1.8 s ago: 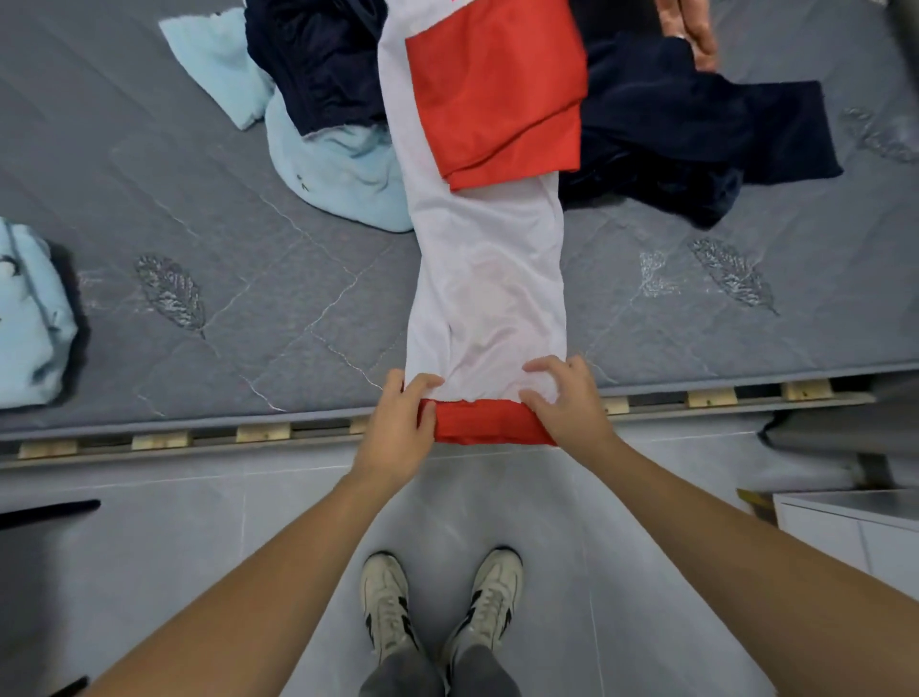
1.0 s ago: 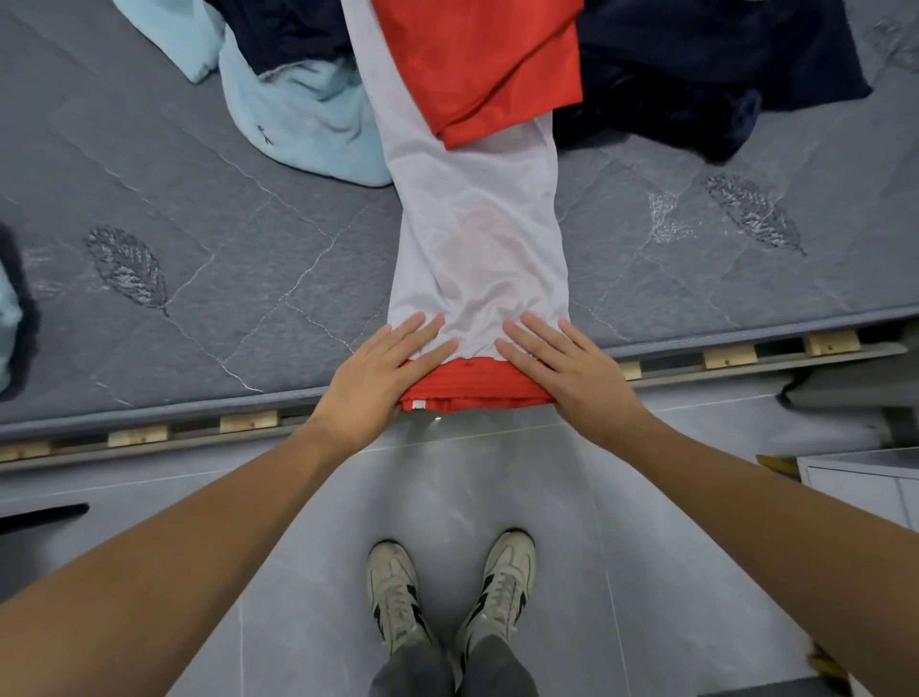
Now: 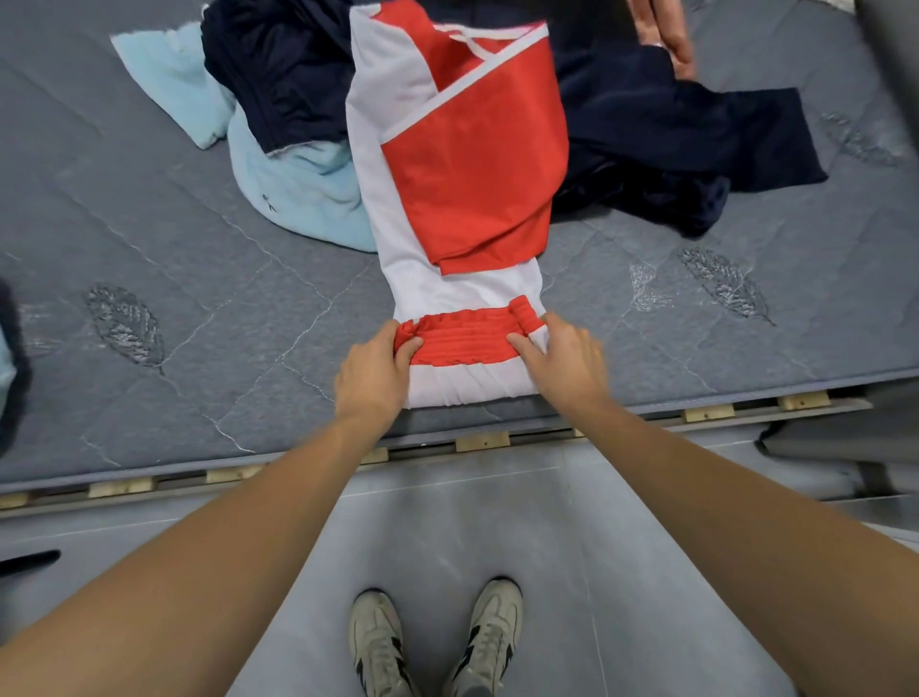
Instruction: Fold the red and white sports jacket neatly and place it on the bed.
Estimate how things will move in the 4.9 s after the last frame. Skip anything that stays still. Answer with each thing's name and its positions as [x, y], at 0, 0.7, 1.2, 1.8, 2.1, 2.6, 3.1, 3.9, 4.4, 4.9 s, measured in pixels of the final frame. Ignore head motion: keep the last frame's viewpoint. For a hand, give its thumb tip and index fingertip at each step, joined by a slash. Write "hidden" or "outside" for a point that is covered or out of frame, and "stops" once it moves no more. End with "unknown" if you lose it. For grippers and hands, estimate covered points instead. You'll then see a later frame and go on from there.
red and white sports jacket: [462, 208] [462, 205] [458, 298] [459, 233] [445, 210] [441, 215] [337, 248] outside outside outside
left hand: [416, 336]/[400, 343] [405, 374]/[436, 319] [407, 477]/[436, 411] [391, 287]/[392, 270] [383, 186]/[366, 168] [403, 213]/[372, 230] [287, 224]/[275, 232] outside outside outside
right hand: [513, 335]/[541, 338] [550, 379]/[507, 325] [570, 450]/[512, 411] [531, 263]/[547, 260] [491, 188]/[529, 153] [474, 197]/[499, 212] [406, 208]/[421, 195] outside outside outside

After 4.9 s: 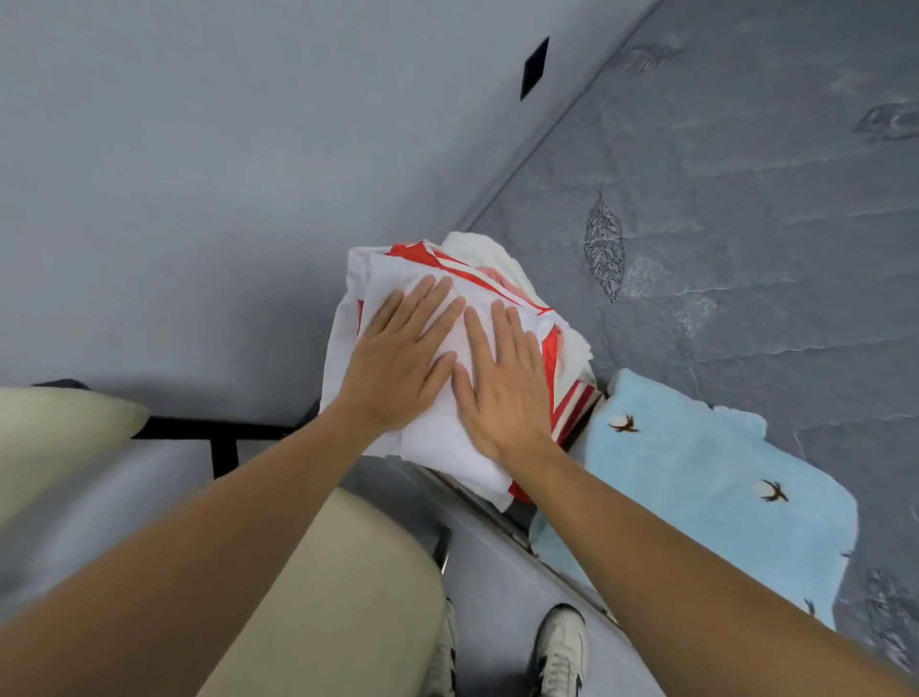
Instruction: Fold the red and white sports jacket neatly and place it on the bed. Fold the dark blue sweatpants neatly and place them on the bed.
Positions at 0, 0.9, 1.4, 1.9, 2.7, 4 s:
red and white sports jacket: [445, 366] [471, 372] [471, 372] hidden hidden hidden
left hand: [452, 350]/[453, 299] [650, 355]/[664, 286] outside outside outside unknown
right hand: [463, 358]/[478, 310] [689, 373]/[724, 312] outside outside outside unknown

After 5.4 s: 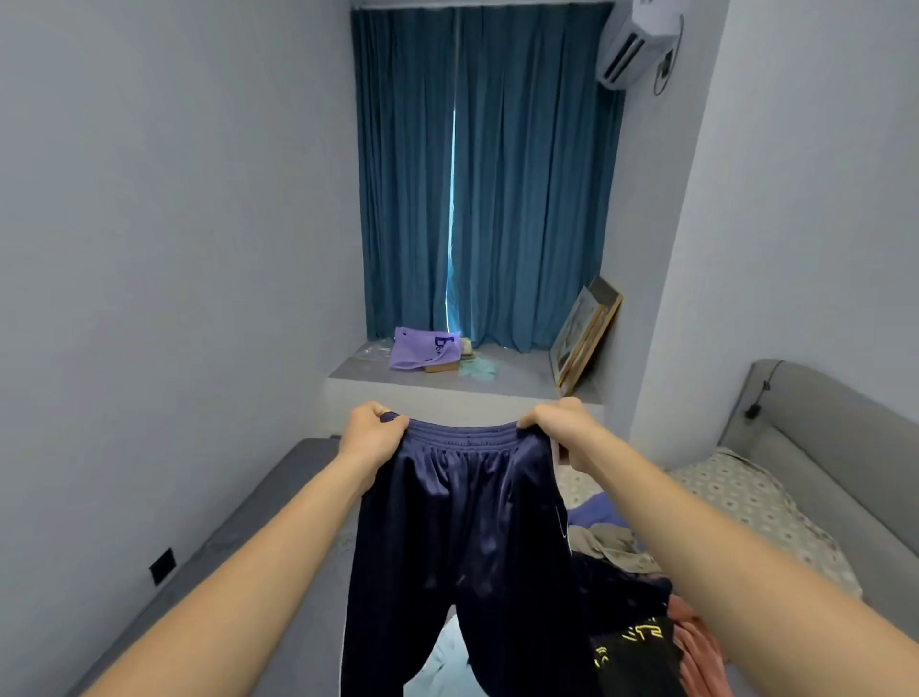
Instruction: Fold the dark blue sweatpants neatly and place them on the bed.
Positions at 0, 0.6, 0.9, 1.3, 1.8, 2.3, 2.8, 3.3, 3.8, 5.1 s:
dark blue striped sweatpants: [462, 575] [464, 567] [456, 563] [461, 565] [453, 546] [458, 535] [409, 541] outside outside outside
left hand: [402, 421]/[393, 426] [451, 418]/[452, 405] [458, 416]/[454, 408] [458, 430]/[457, 417] [426, 399]/[432, 383] [427, 369]/[428, 358] [404, 319]/[398, 322] [322, 451]/[333, 457] [414, 530]/[410, 539] outside
right hand: [518, 427]/[532, 424] [473, 411]/[480, 412] [483, 431]/[472, 421] [464, 428]/[484, 414] [479, 423]/[480, 411] [481, 377]/[482, 365] [484, 331]/[473, 321] [519, 455]/[492, 457] [528, 540]/[514, 540] outside

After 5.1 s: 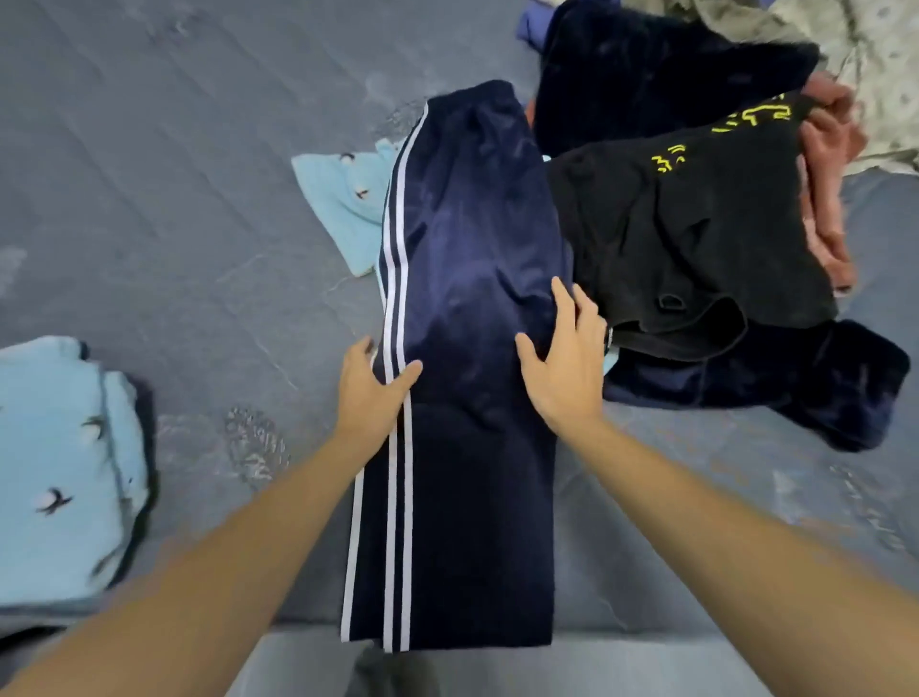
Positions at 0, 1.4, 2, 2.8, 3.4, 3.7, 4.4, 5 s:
dark blue striped sweatpants: [462, 374] [467, 483] [473, 535] [488, 545] [502, 522] [493, 463] [477, 345] [469, 240]
left hand: [419, 367]/[381, 344] outside outside outside outside outside [402, 363]/[385, 396] [412, 69]/[408, 105]
right hand: [523, 336]/[559, 287] outside/[500, 687] outside outside outside outside [542, 365]/[546, 387] [531, 92]/[542, 117]

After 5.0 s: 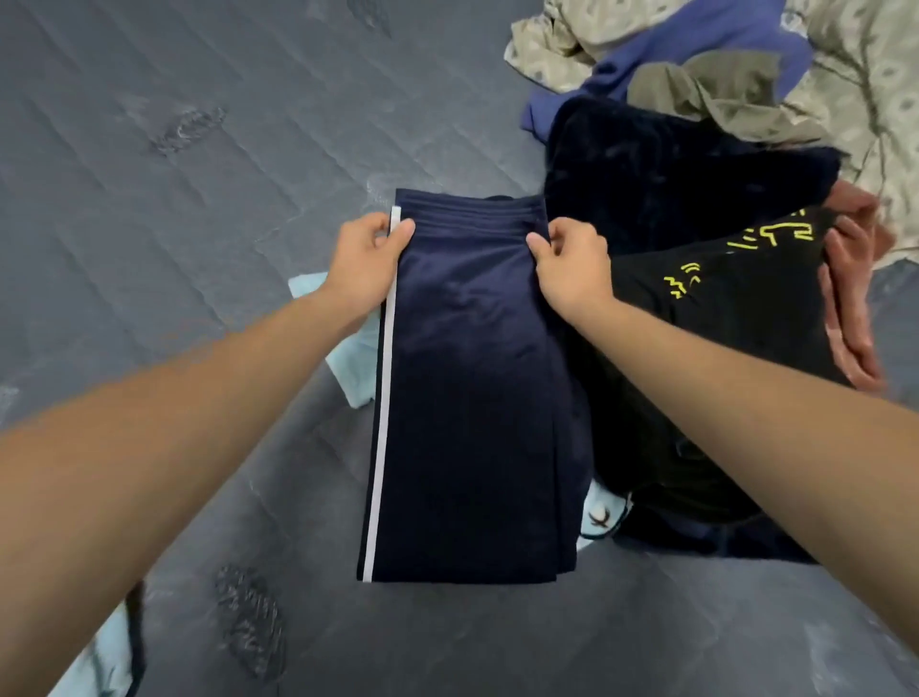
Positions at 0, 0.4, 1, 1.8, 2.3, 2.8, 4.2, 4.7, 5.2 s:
dark blue striped sweatpants: [471, 388] [470, 375] [467, 369] [456, 461] [372, 674] [372, 696] [358, 595] [366, 531] [327, 598]
left hand: [408, 223]/[406, 251] [442, 259]/[442, 228] [421, 453]/[384, 404] [373, 563]/[374, 547] outside outside [281, 525]/[271, 532] [321, 539]/[307, 517] [282, 543]/[288, 515]
right hand: [534, 235]/[546, 259] [501, 230]/[504, 199] [524, 428]/[538, 378] [539, 574]/[590, 544] outside outside [441, 512]/[449, 524] [411, 538]/[462, 515] [384, 547]/[407, 511]

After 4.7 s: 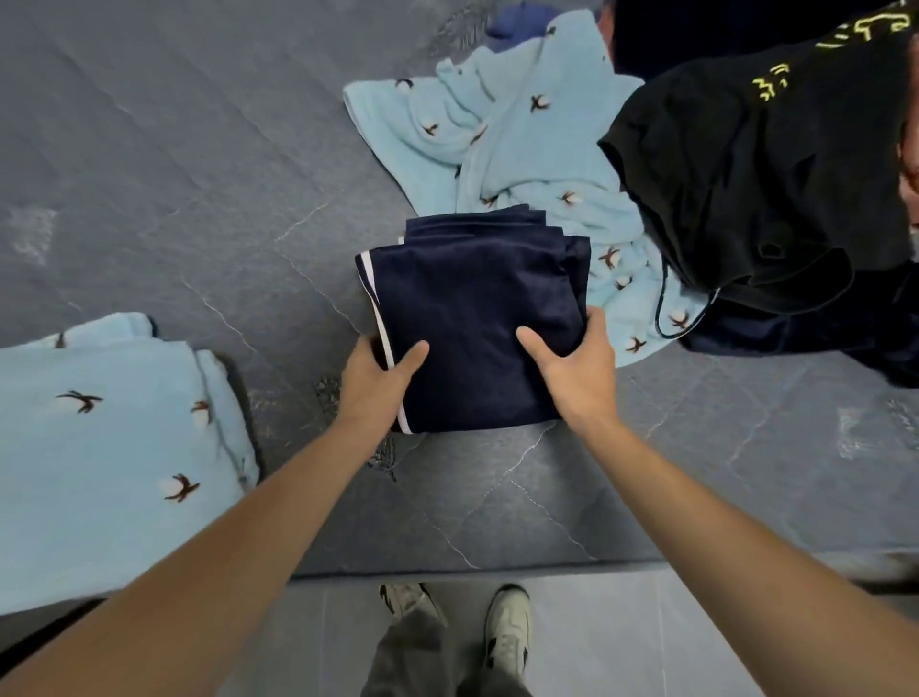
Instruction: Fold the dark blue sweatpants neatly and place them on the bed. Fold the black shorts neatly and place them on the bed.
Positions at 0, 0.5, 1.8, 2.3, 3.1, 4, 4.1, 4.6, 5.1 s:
dark blue striped sweatpants: [478, 323] [474, 358] outside outside hidden hidden hidden hidden hidden
black shorts with yellow print: [768, 172] [768, 172] [768, 172] [768, 172] [768, 172] [716, 175] [723, 168] [758, 137] outside
left hand: [423, 344]/[398, 333] [410, 324]/[402, 308] outside outside [536, 275]/[517, 192] [621, 227]/[645, 164] [629, 204]/[648, 167] [717, 118]/[700, 109] unknown
right hand: [519, 332]/[560, 315] [512, 323]/[526, 295] outside outside [628, 287]/[664, 208] [751, 290]/[754, 252] [764, 280]/[765, 251] outside unknown

